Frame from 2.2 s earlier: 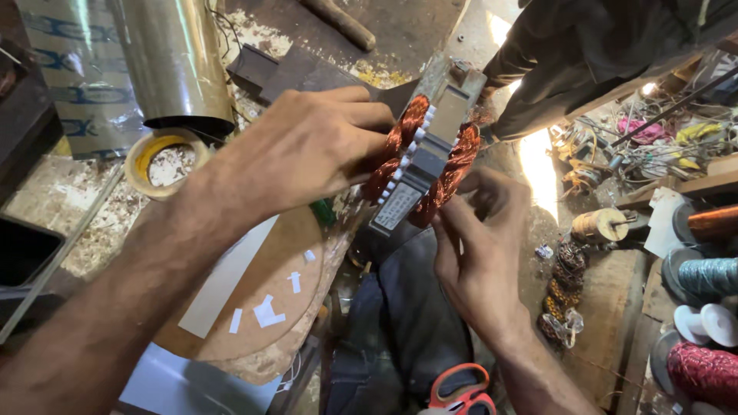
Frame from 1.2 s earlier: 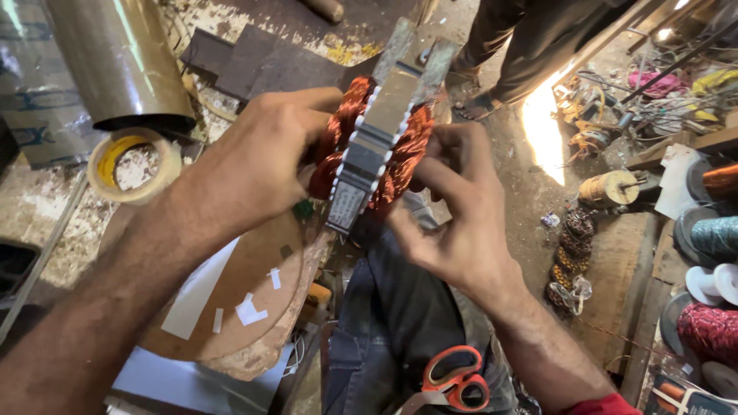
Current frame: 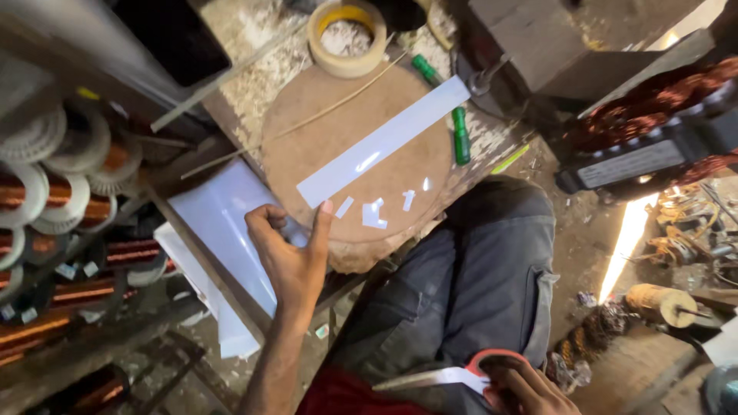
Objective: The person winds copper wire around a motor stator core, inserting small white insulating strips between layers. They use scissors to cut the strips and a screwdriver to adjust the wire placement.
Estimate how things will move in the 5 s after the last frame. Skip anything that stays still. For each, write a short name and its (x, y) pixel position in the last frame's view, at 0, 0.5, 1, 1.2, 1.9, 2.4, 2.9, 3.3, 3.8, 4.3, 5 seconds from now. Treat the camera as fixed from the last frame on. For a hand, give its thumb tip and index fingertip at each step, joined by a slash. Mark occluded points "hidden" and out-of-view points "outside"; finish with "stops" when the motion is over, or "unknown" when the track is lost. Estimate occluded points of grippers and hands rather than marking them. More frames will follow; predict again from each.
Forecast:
motor stator with copper windings: (657, 133) (657, 133) (657, 133) (657, 133) (657, 133) (657, 133) (657, 133) (657, 133) (657, 133) (638, 160) (621, 153)
orange-handled scissors: (464, 376) (449, 357) (452, 307) (455, 305) (428, 321) (462, 392) (476, 396) stops
small white insulating piece: (371, 214) (371, 214) (361, 244) (370, 245) (403, 250) (431, 274) (496, 318) (508, 306) (596, 262) hidden hidden
left hand: (328, 208)/(286, 206) (325, 202)/(282, 204) (359, 262)/(358, 245) (354, 260)/(349, 244) (399, 260)/(396, 241) (428, 277)/(429, 263) (502, 317)/(510, 301) (501, 297)/(513, 289) (524, 177)/(534, 171) (644, 130)/(652, 98) (629, 141)/(643, 121)
right hand: (488, 391)/(489, 364) (488, 382)/(477, 354) (457, 349)/(461, 318) (443, 349)/(452, 324) (411, 371)/(425, 348) (497, 413)/(488, 382) (514, 335)/(515, 318) (530, 315)/(536, 300) (621, 268)/(641, 256) (648, 231)/(677, 216) (626, 218)/(648, 209)

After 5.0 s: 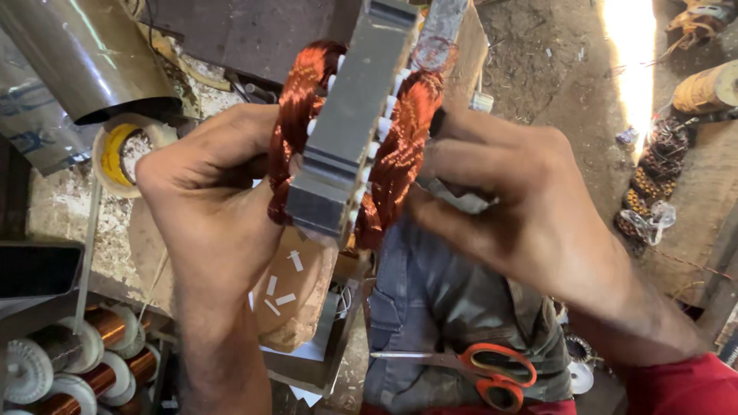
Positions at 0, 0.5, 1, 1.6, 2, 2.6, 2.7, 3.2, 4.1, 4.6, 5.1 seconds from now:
motor stator with copper windings: (353, 124) (336, 148) (375, 196) (381, 155) (384, 130) (375, 178) (396, 154) (374, 100) (346, 103) (357, 117) (357, 116)
left hand: (316, 144)/(305, 111) (313, 151)/(296, 131) (338, 172)/(315, 150) (327, 144)/(307, 130) (319, 123)/(308, 115) (338, 174)/(355, 138) (351, 146)/(365, 106) (340, 128)/(355, 91) (340, 96)/(331, 86) (373, 108)/(365, 75) (367, 80)/(373, 60)
right hand: (403, 203)/(412, 181) (416, 208)/(404, 189) (430, 205)/(431, 198) (424, 192)/(423, 185) (452, 222)/(452, 209) (480, 181)/(448, 165) (472, 153)/(446, 133) (448, 140)/(451, 113) (454, 134)/(463, 103) (459, 150)/(468, 120) (468, 123)/(555, 45)

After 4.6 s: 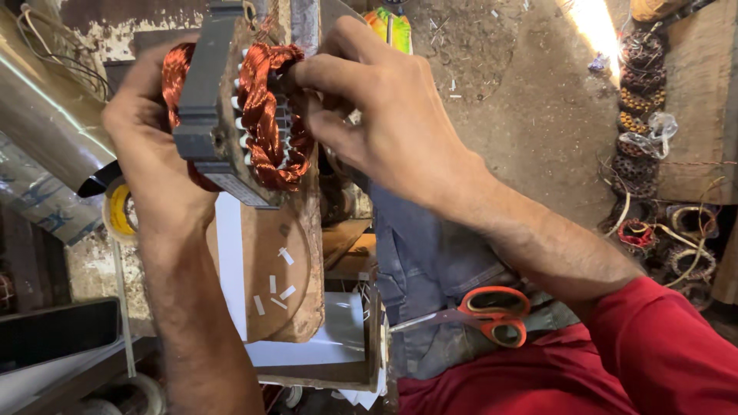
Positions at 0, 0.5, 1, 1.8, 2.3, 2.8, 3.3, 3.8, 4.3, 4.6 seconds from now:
motor stator with copper windings: (236, 110) (237, 109) (237, 124) stops
orange-handled scissors: (461, 316) (461, 316) (461, 316) (438, 290) (407, 300) (355, 321) (353, 297) (361, 298) (259, 271) (248, 264)
long white insulating strip: (231, 254) (231, 254) (231, 254) (283, 291) (245, 286) (240, 257) (225, 256) stops
small white insulating piece: hidden hidden hidden hidden hidden hidden (234, 367) (253, 334) (253, 342) (273, 336)
left hand: (233, 95)/(218, 72) (222, 76)/(219, 60) (134, 219)/(121, 220) (224, 359)/(208, 350) (234, 381)/(227, 380) (242, 357)/(229, 348) (236, 368)/(221, 357) (255, 344)/(247, 336) (256, 352)/(240, 338) (275, 349)/(255, 335)
right hand: (313, 107)/(298, 79) (309, 84)/(320, 1) (384, 141)/(402, 82) (463, 315)/(440, 285) (434, 344)/(430, 312) (385, 373)/(377, 339) (376, 349)/(376, 323) (379, 353)/(376, 325) (304, 322)/(276, 299) (288, 329)/(269, 320)

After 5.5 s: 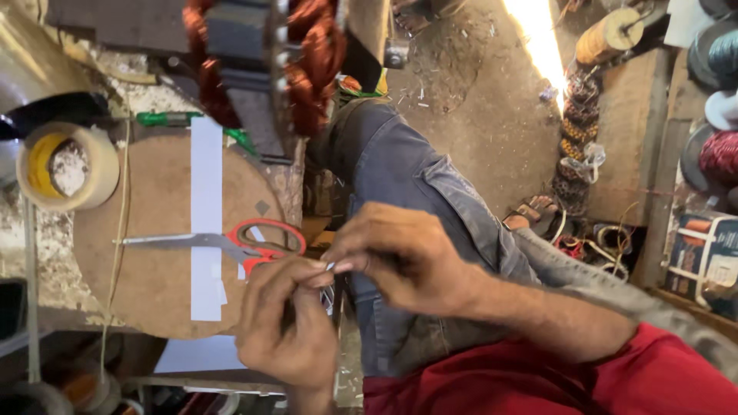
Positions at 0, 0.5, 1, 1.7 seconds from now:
motor stator with copper windings: (265, 63) (238, 56) (255, 62) (229, 81)
small white insulating piece: (330, 266) (303, 29) hidden hidden
left hand: (306, 268)/(307, 264) (224, 31)/outside (234, 28)/(215, 6) (210, 86)/(214, 73)
right hand: (348, 258)/(335, 250) (328, 61)/(327, 32) (335, 23)/(348, 20) (384, 92)/(382, 85)

